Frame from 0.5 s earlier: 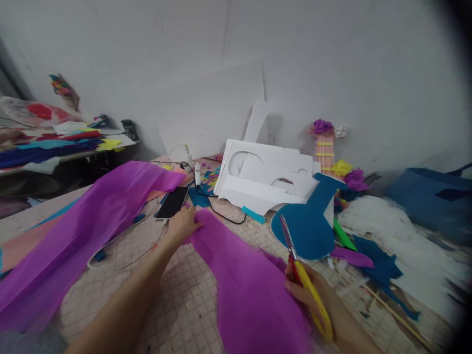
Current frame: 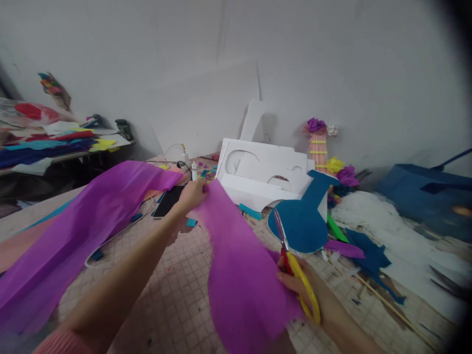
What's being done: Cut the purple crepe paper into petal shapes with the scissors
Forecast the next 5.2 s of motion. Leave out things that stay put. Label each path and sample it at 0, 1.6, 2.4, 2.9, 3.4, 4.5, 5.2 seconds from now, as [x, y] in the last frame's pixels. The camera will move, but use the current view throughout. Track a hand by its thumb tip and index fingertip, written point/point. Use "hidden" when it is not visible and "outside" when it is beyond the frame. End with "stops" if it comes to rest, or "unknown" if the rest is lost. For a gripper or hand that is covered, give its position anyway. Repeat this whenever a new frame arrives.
rounded purple crepe paper cutout: [242, 264] [234, 263] [235, 258] [234, 257] [233, 262] [227, 271] [228, 269]
left hand: [209, 194]/[209, 189] [226, 243]/[228, 235] [230, 252]/[238, 251] [232, 255]/[238, 246] [232, 252]/[238, 235] [226, 266]/[232, 258] [224, 261]/[236, 251]

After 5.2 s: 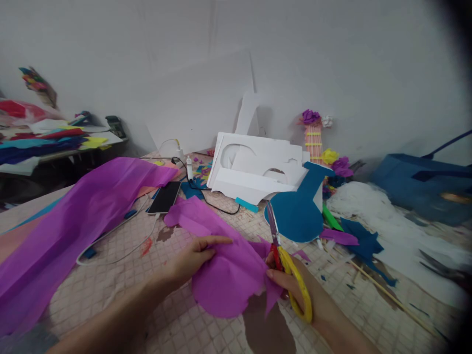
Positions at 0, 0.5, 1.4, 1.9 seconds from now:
rounded purple crepe paper cutout: [225, 261] [222, 271] [227, 269] [226, 264]
left hand: [221, 253]/[232, 244] [225, 266]/[230, 262] [227, 266]/[239, 250] [226, 262]/[241, 245]

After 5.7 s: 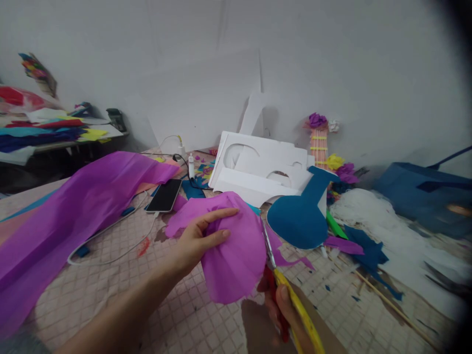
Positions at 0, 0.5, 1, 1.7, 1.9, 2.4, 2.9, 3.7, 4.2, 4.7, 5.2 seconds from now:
scissors with red and yellow handles: hidden hidden [275, 273] [274, 273] [274, 273] [273, 273] [274, 275] [274, 274] [285, 264] [289, 253] [292, 253]
rounded purple crepe paper cutout: [229, 244] [229, 242] [227, 242] [226, 241] [226, 241] [223, 245] [224, 244] [223, 244] [225, 257] [231, 282] [235, 278]
left hand: [231, 233]/[234, 212] [231, 233]/[234, 212] [230, 231]/[233, 211] [228, 231]/[232, 210] [227, 230]/[231, 209] [227, 234]/[233, 213] [226, 235]/[234, 214] [225, 236]/[233, 214] [229, 256]/[234, 208] [242, 288]/[258, 240] [240, 249]/[247, 238]

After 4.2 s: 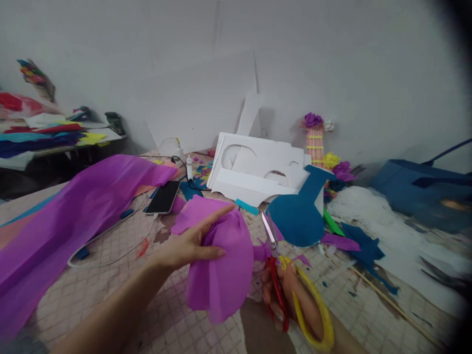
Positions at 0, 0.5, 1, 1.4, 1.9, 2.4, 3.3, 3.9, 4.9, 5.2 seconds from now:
scissors with red and yellow handles: [280, 262] [285, 250] [288, 251] [290, 251] [284, 258] [286, 252] [289, 254] [291, 255] [282, 263] [289, 247]
rounded purple crepe paper cutout: [221, 256] [228, 281] [232, 277] [233, 278] [229, 276] [233, 265] [230, 276] [221, 274] [228, 274] [230, 270]
left hand: [225, 255]/[231, 208] [238, 285]/[254, 238] [237, 248]/[244, 237] [228, 236]/[220, 243] [209, 217]/[207, 213] [228, 188]/[228, 179] [235, 240]/[236, 239] [230, 254]/[235, 241] [234, 248]/[236, 213] [239, 258]/[241, 215]
right hand: [287, 261]/[262, 279] [271, 257]/[271, 267] unknown

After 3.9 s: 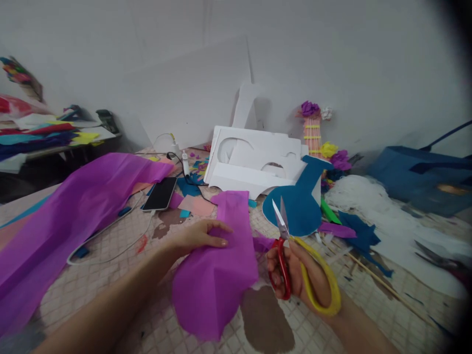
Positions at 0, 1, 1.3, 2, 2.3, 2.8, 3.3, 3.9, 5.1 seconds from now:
scissors with red and yellow handles: [288, 244] [278, 252] [285, 237] [281, 214] [271, 234] [280, 244] [285, 250] [279, 252] [278, 253]
rounded purple crepe paper cutout: [220, 265] [226, 265] [228, 261] [229, 255] [228, 248] [232, 258] [229, 267] [227, 266] [225, 263]
left hand: [228, 246]/[233, 233] [232, 240]/[233, 206] [236, 249]/[237, 208] [232, 244]/[241, 215] [226, 232]/[228, 203] [228, 230]/[231, 208] [225, 230]/[230, 227] [225, 252]/[238, 228] [225, 246]/[237, 217]
right hand: [287, 238]/[271, 254] [261, 265]/[265, 268] [266, 243]/[271, 246] [261, 219]/[268, 225] [253, 244]/[260, 245] [257, 261]/[264, 254] [261, 265]/[265, 260] [259, 269]/[262, 262] [260, 261]/[262, 267]

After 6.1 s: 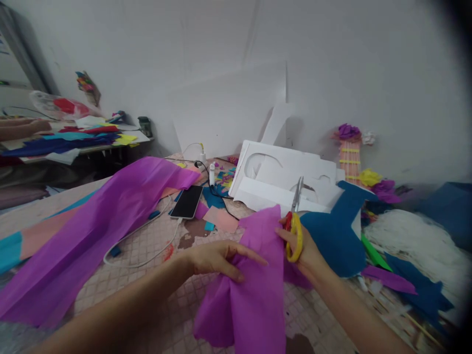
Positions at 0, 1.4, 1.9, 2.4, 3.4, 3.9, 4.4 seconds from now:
scissors with red and yellow handles: hidden [299, 271] [305, 275] [324, 273] [298, 278] [296, 278] [302, 275]
rounded purple crepe paper cutout: [251, 280] [249, 271] [253, 283] [251, 286] [247, 296] [245, 297] [246, 293]
left hand: [250, 288]/[268, 266] [254, 254]/[259, 234] [256, 269]/[264, 237] [256, 262]/[263, 237] [254, 277]/[260, 268] [254, 287]/[263, 267] [254, 273]/[260, 251]

